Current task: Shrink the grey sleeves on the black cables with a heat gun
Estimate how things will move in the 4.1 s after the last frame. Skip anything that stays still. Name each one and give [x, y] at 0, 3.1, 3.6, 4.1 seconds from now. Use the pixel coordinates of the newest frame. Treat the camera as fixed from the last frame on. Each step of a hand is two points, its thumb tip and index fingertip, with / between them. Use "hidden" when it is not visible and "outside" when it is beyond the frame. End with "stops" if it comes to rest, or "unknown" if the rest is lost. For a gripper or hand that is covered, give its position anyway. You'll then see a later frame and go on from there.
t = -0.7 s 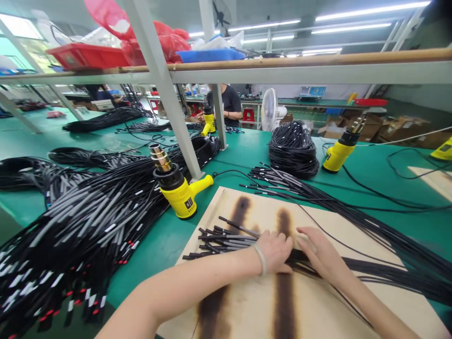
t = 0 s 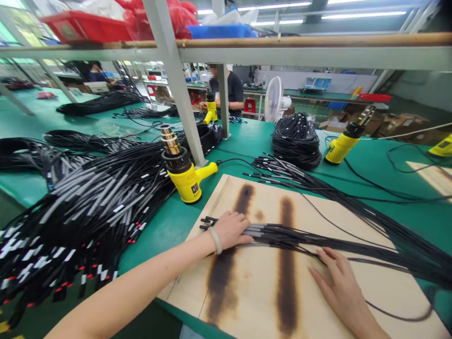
black cable with grey sleeve: hidden [236, 306] [244, 308] [250, 301]
left hand: [252, 242]/[246, 229] [179, 274]/[195, 276] [179, 278]/[194, 278] [181, 264]/[195, 263]

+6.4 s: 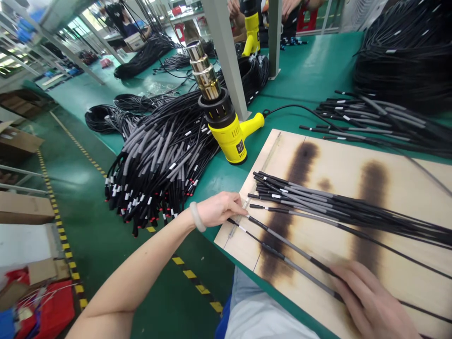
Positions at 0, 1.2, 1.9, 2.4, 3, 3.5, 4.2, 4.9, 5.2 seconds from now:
black cable with grey sleeve: [294, 248] [313, 257] stops
black cable with grey sleeve: [316, 218] [316, 218] [311, 242] [310, 239] [316, 240] stops
black cable with grey sleeve: hidden hidden hidden hidden hidden hidden [310, 198] [305, 205] [302, 213]
left hand: [242, 210]/[252, 217] [241, 207]/[253, 209] [247, 202]/[254, 206] [241, 200]/[254, 205] [243, 202]/[252, 205] [263, 195]/[270, 187] [276, 174]/[275, 174] [279, 184]/[276, 185] [258, 193]/[260, 196]
right hand: [346, 291]/[329, 277] [385, 291]/[373, 274] [363, 280]/[351, 269] [364, 277]/[348, 268] [381, 282]/[361, 271] [368, 255]/[363, 239] [398, 232]/[395, 225] [345, 236]/[336, 222] [338, 235]/[332, 226]

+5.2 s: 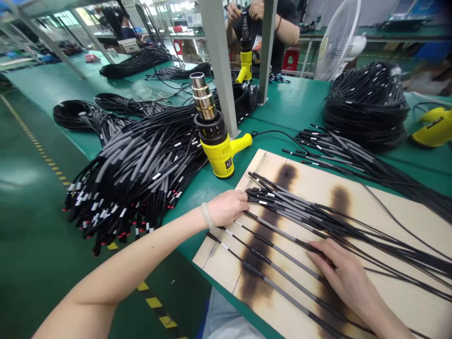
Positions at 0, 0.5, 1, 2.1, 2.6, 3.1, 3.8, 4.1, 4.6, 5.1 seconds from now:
bundle of black cables with grey sleeves: [290, 204] [290, 204] [290, 204] [290, 204] [296, 193] stops
black cable with grey sleeve: [284, 233] [288, 237] [289, 239] [296, 245] stops
black cable with grey sleeve: hidden hidden hidden hidden [296, 217] [296, 222] [294, 230] [294, 229] [300, 233] [300, 231]
left hand: [244, 211]/[246, 214] [238, 208]/[243, 211] [234, 206]/[244, 212] [242, 200]/[250, 200] [270, 181]/[267, 185] [260, 201]/[263, 204] [240, 196]/[247, 201] [239, 198]/[248, 203] [236, 198]/[251, 201] [240, 190]/[250, 195]
right hand: [315, 255]/[309, 246] [322, 263]/[319, 254] [324, 262]/[320, 256] [345, 271]/[335, 266] [338, 246]/[331, 232] [329, 244]/[326, 243] [327, 252]/[323, 247] [326, 251]/[322, 248] [340, 258]/[334, 254] [342, 239]/[343, 230]

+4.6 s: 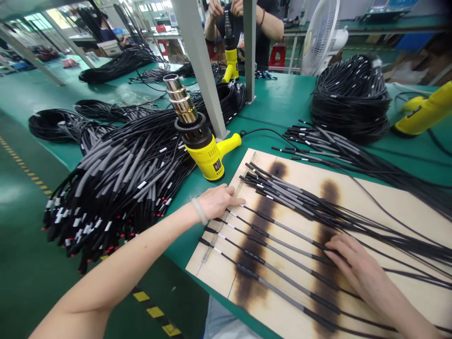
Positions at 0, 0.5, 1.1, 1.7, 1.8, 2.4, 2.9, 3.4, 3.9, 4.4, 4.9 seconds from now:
black cable with grey sleeve: hidden hidden [293, 211] [288, 219] [286, 219] [284, 215] [293, 219] stops
left hand: [227, 201]/[243, 203] [231, 193]/[241, 197] [263, 189]/[264, 189] [238, 193]/[241, 199] [235, 193]/[241, 198] [234, 189]/[243, 194] [231, 192]/[240, 197] [257, 186]/[252, 190] [265, 178]/[267, 172] [262, 182]/[260, 181] [260, 179]/[260, 182]
right hand: [333, 254]/[326, 250] [333, 235]/[334, 226] [329, 244]/[326, 239] [325, 241]/[321, 237] [322, 239]/[317, 237] [316, 234]/[311, 230] [333, 242]/[327, 240] [327, 225]/[319, 217] [341, 212]/[337, 204] [331, 212]/[330, 208] [343, 212]/[342, 205]

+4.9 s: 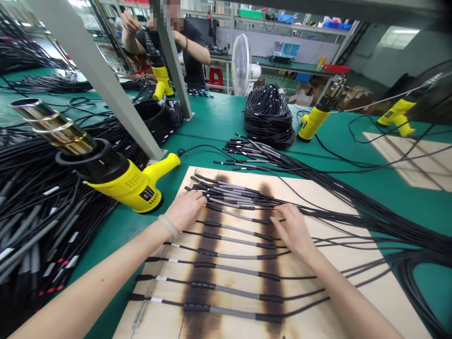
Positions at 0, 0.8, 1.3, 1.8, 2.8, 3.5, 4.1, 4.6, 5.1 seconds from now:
black cable with grey sleeve: [238, 216] [235, 220] [231, 222] [230, 223] [232, 223] [239, 224] [238, 220] stops
left hand: [203, 204]/[204, 207] [208, 202]/[212, 202] [190, 215]/[194, 218] [179, 215]/[185, 219] [178, 214]/[189, 215] [177, 215]/[188, 217] [205, 189]/[205, 193] [204, 188]/[203, 192] [214, 192]/[217, 190]
right hand: [275, 216]/[274, 209] [254, 229]/[251, 230] [254, 231]/[252, 229] [253, 231]/[250, 227] [253, 230]/[250, 227] [267, 232]/[264, 233] [252, 210]/[246, 208] [277, 204]/[273, 200] [266, 223]/[263, 218]

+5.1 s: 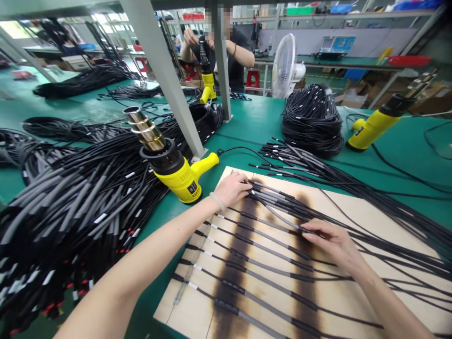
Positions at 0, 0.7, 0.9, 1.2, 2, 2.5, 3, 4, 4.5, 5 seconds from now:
black cable with grey sleeve: hidden hidden hidden hidden hidden hidden [276, 194] [268, 205] stops
left hand: [251, 192]/[252, 190] [227, 201]/[242, 200] [228, 198]/[230, 203] [223, 196]/[230, 200] [219, 197]/[227, 200] [243, 188]/[241, 187] [248, 178]/[247, 175] [230, 189]/[232, 194] [224, 188]/[232, 190] [221, 189]/[232, 191]
right hand: [306, 235]/[301, 229] [303, 231]/[299, 226] [303, 232]/[299, 226] [299, 230]/[293, 225] [300, 228]/[296, 227] [309, 219]/[300, 214] [307, 204]/[304, 205] [294, 217]/[291, 214] stops

